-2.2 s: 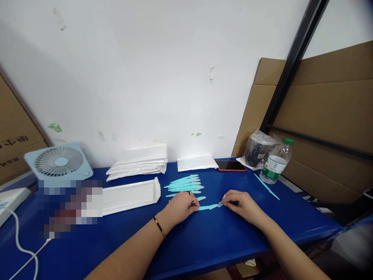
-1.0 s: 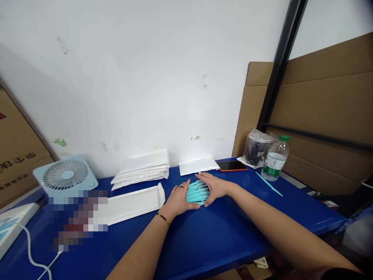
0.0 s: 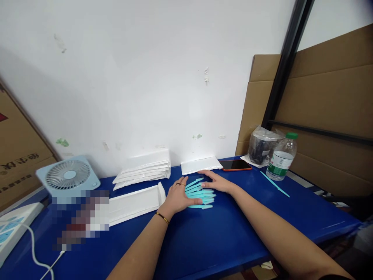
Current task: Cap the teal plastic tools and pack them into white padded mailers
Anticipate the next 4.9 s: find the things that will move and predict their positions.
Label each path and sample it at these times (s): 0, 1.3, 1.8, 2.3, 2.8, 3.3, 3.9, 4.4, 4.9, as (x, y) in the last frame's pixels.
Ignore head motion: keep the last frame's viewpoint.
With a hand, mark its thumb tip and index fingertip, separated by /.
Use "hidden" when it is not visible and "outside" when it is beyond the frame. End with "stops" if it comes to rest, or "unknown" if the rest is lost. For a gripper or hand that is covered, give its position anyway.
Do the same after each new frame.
bunch of teal plastic tools: (199, 194) (202, 215) (217, 219) (194, 226) (209, 187) (212, 185) (206, 194) hidden hidden
white padded mailer: (131, 205) (131, 205) (131, 205) (131, 205) (131, 205) (131, 205) (162, 201) (184, 199) (187, 210)
left hand: (197, 200)/(189, 179) (212, 206)/(208, 208) (203, 211)/(203, 207) (187, 222)/(186, 219) (69, 220)/(72, 208) (120, 229)/(118, 193) (160, 217)/(168, 197) (195, 206)/(188, 183) (179, 196)/(177, 179)
right hand: (203, 188)/(198, 175) (183, 197)/(187, 194) (216, 244)/(210, 223) (197, 250)/(198, 236) (209, 202)/(216, 200) (212, 200)/(219, 198) (220, 194)/(218, 193) (197, 177)/(194, 170) (184, 176)/(182, 171)

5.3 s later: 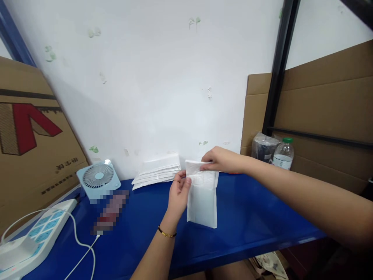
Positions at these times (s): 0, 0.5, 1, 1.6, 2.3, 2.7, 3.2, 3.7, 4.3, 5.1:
white padded mailer: (202, 194) (209, 164) stops
white padded mailer: (159, 164) (159, 164) (155, 162) (167, 188) (170, 172) (163, 178) (162, 201) (164, 198) stops
left hand: (187, 178)/(187, 172) (160, 180)/(163, 179) (150, 181)/(158, 181) (157, 176)/(156, 170) (173, 166)/(162, 155) (174, 172)/(164, 158) (186, 193)/(185, 183) (202, 194)/(202, 196) (206, 198)/(203, 198) (203, 195)/(201, 196)
right hand: (201, 168)/(212, 168) (215, 157)/(219, 159) (170, 158)/(171, 157) (206, 193)/(200, 188) (206, 186)/(208, 193) (217, 185)/(223, 193) (213, 193)/(213, 196) (218, 192)/(216, 190) (222, 198)/(221, 196) (224, 194)/(224, 191)

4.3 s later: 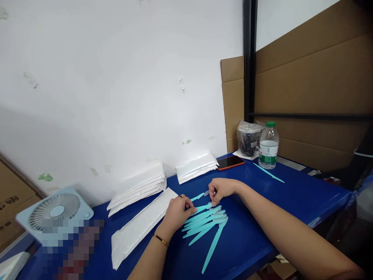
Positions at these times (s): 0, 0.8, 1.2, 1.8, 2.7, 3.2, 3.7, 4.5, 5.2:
left hand: (197, 210)/(194, 210) (193, 206)/(191, 207) (200, 214)/(195, 215) (197, 209)/(195, 212) (202, 216)/(196, 215) (197, 208)/(193, 211) (199, 216)/(196, 217) (200, 214)/(195, 215) (209, 225)/(205, 227)
right hand: (215, 206)/(214, 203) (216, 198)/(217, 195) (219, 209)/(219, 206) (215, 204)/(217, 201) (220, 201)/(221, 196) (218, 201)/(220, 197) (220, 209)/(221, 205) (218, 206)/(218, 204) (224, 216)/(222, 210)

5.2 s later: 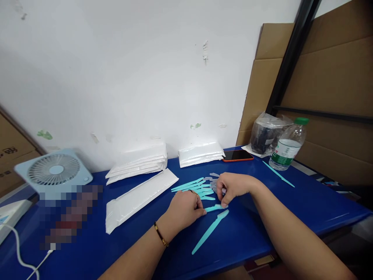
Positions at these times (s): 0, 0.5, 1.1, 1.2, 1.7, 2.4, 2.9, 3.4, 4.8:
translucent plastic cap: hidden hidden hidden (226, 202) (234, 203) stops
left hand: (206, 212)/(201, 213) (217, 230)/(207, 222) (206, 213)/(200, 214) (208, 216)/(200, 209) (202, 195)/(192, 185) (181, 185)/(186, 187) (180, 185)/(184, 186) (181, 183)/(183, 182) (184, 188)/(183, 190)
right hand: (224, 207)/(222, 201) (226, 201)/(224, 195) (227, 207)/(226, 202) (229, 203)/(227, 197) (219, 179)/(207, 181) (209, 176)/(204, 175) (207, 175)/(205, 176) (206, 173)/(202, 173) (210, 180)/(209, 180)

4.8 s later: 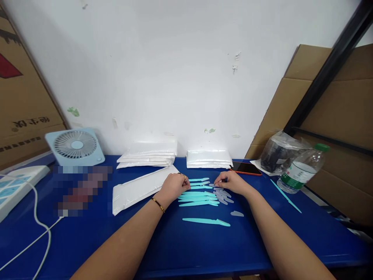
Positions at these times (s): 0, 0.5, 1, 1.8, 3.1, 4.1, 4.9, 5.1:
left hand: (189, 188)/(188, 189) (193, 186)/(192, 184) (196, 197)/(192, 196) (195, 188)/(192, 187) (196, 194)/(192, 194) (196, 190)/(192, 191) (197, 193)/(194, 193) (197, 194)/(195, 194)
right hand: (216, 185)/(215, 186) (216, 183)/(214, 182) (219, 188)/(217, 187) (210, 186)/(209, 187) (221, 192)/(220, 192) (210, 189)/(212, 191) (219, 190)/(218, 191) (215, 191)/(214, 191)

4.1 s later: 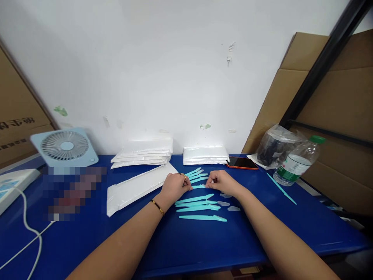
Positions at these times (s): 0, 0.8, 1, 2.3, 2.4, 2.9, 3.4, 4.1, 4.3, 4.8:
left hand: (193, 188)/(189, 188) (194, 190)/(190, 191) (193, 191)/(191, 192) (194, 189)/(190, 191) (194, 190)/(190, 191) (195, 193)/(192, 192) (196, 189)/(194, 187) (195, 195)/(194, 198) (196, 194)/(196, 190) (197, 192)/(196, 191)
right hand: (207, 186)/(208, 187) (215, 187)/(215, 187) (212, 188)/(211, 187) (216, 189)/(215, 185) (214, 189)/(213, 185) (216, 187)/(214, 186) (211, 188)/(209, 187) (223, 194)/(222, 192) (221, 193)/(220, 191) (211, 193)/(211, 190)

